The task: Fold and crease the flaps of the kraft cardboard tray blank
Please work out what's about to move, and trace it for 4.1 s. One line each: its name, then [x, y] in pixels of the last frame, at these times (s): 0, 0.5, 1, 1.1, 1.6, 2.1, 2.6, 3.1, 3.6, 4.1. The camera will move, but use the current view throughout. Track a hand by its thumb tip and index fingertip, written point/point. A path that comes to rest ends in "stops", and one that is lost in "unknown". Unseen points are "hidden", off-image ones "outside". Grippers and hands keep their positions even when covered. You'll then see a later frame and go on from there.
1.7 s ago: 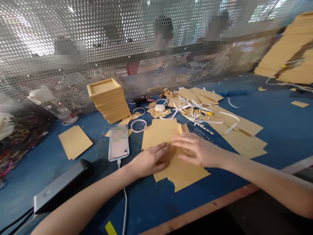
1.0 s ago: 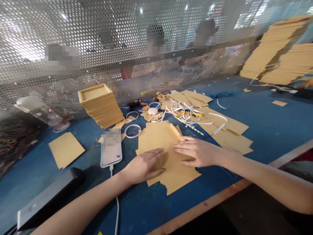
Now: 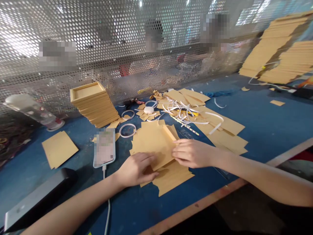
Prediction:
kraft cardboard tray blank: [155, 145] [154, 139] [153, 136] [153, 137] [154, 138] stops
clear plastic ruler: [220, 171] [220, 171] [220, 171] [220, 171] [220, 171] [207, 153] [193, 181] [191, 190] [190, 191] [191, 193]
left hand: [159, 175]/[160, 160] [160, 153]/[158, 156] [156, 152]/[164, 145] [155, 152]/[165, 145] [153, 155]/[169, 146] [154, 156]/[168, 147] stops

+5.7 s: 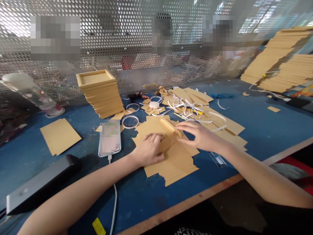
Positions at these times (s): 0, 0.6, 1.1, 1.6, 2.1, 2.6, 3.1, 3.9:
left hand: [163, 153]/[164, 144] [170, 159]/[162, 158] [161, 143]/[157, 150] [162, 145]/[156, 153] [162, 149]/[157, 154] [162, 149]/[165, 145] [163, 150]/[171, 146] [162, 151]/[171, 146]
right hand: [180, 138]/[174, 129] [179, 148]/[177, 149] [172, 140]/[173, 142] [172, 142]/[176, 142] [173, 145]/[176, 144] [173, 142]/[176, 142] [176, 142]/[175, 143] [178, 138]/[175, 135]

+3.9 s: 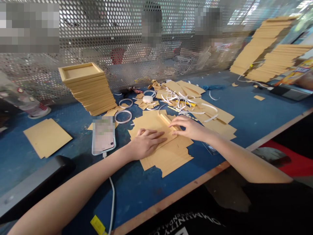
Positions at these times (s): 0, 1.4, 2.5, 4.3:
clear plastic ruler: [204, 143] [196, 182] [187, 188] hidden
left hand: [158, 144]/[167, 140] [159, 144]/[168, 140] [157, 145]/[168, 139] [162, 151]/[162, 141]
right hand: [173, 131]/[170, 128] [174, 154]/[171, 145] [165, 159]/[161, 150] unknown

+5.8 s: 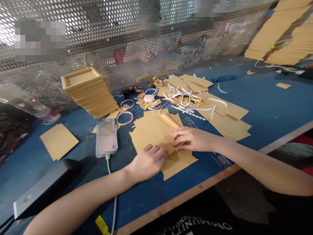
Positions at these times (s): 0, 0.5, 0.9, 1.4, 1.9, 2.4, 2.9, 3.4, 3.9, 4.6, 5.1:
clear plastic ruler: [215, 154] [215, 154] [215, 154] [215, 154] [215, 154] [215, 154] [215, 154] [215, 154] [215, 154] [204, 140] [213, 164]
left hand: [165, 157]/[164, 157] [161, 146]/[156, 155] [161, 146]/[159, 149] [162, 148]/[156, 152] [161, 150]/[154, 153] [160, 150]/[156, 152] [160, 151]/[169, 143] [160, 151]/[170, 143] [160, 151]/[170, 143] stops
right hand: [175, 151]/[174, 150] [170, 140]/[171, 144] [170, 140]/[173, 143] [170, 142]/[175, 145] [170, 143]/[177, 144] [170, 143]/[177, 144] [173, 139]/[179, 140] [174, 140]/[181, 140] [174, 141]/[180, 140] [191, 130]/[200, 129] [190, 141]/[188, 124]

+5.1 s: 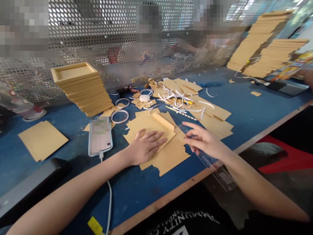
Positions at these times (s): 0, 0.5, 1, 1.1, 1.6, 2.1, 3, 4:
clear plastic ruler: [205, 157] [201, 181] [197, 182] [197, 182] [193, 184] [190, 187] [204, 164] [195, 145]
right hand: [184, 139]/[182, 123] [176, 153]/[173, 141] [174, 155]/[171, 144] [174, 155]/[170, 144] [170, 161]/[165, 148] [167, 166]/[160, 152] [183, 143]/[180, 134] [173, 127]/[168, 125]

